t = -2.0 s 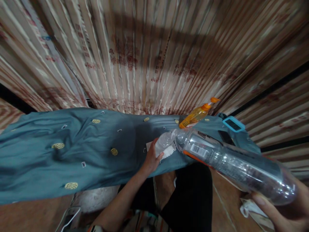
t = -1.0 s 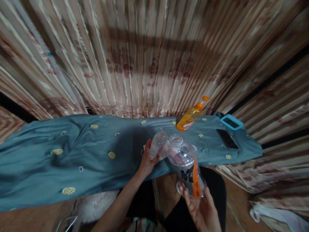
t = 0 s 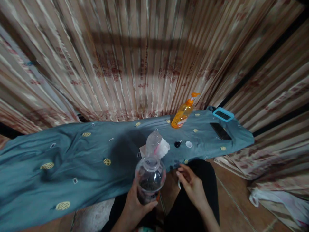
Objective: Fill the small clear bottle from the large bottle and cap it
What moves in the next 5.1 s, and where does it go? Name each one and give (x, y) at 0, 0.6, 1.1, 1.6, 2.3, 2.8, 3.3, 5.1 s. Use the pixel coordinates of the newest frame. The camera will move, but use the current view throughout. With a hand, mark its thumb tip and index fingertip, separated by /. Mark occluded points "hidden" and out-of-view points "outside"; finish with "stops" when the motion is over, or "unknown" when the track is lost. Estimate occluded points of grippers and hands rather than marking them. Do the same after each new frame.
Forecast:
large clear bottle with orange label: (150, 181) (149, 184) (132, 183) (126, 179) (124, 178) (125, 181) (127, 182) (102, 135)
white bottle cap: (189, 144) (189, 144) (189, 144) (186, 151) (143, 172) (139, 178) (143, 178) (94, 118)
left hand: (155, 201)/(146, 177) (150, 203)/(139, 177) (139, 198)/(128, 182) (134, 193)/(122, 178) (119, 187)/(114, 170) (115, 188)/(114, 170) (117, 189)/(116, 171) (116, 143)/(95, 135)
right hand: (176, 171)/(177, 165) (174, 146)/(177, 141) (185, 144)/(189, 138) (182, 151)/(184, 148) (150, 174)/(145, 158) (152, 180)/(145, 168) (151, 180)/(157, 178) (175, 168)/(179, 158)

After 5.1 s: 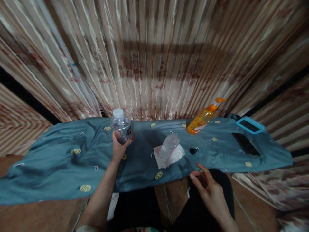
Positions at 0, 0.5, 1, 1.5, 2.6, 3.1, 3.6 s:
black bottle cap: (193, 151) (193, 151) (190, 138) (175, 136) stops
left hand: (132, 139)/(115, 129) (153, 166)/(140, 147) (170, 157)/(163, 144) (170, 157)/(166, 144) stops
right hand: (192, 174)/(195, 164) (190, 150)/(194, 146) (185, 142)/(185, 136) (175, 139)/(172, 139) (171, 142)/(172, 136) stops

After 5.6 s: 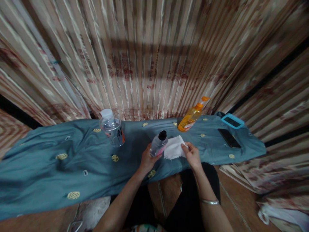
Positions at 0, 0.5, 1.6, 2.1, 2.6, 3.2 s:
white paper tissue: hidden (165, 140) (171, 137) stops

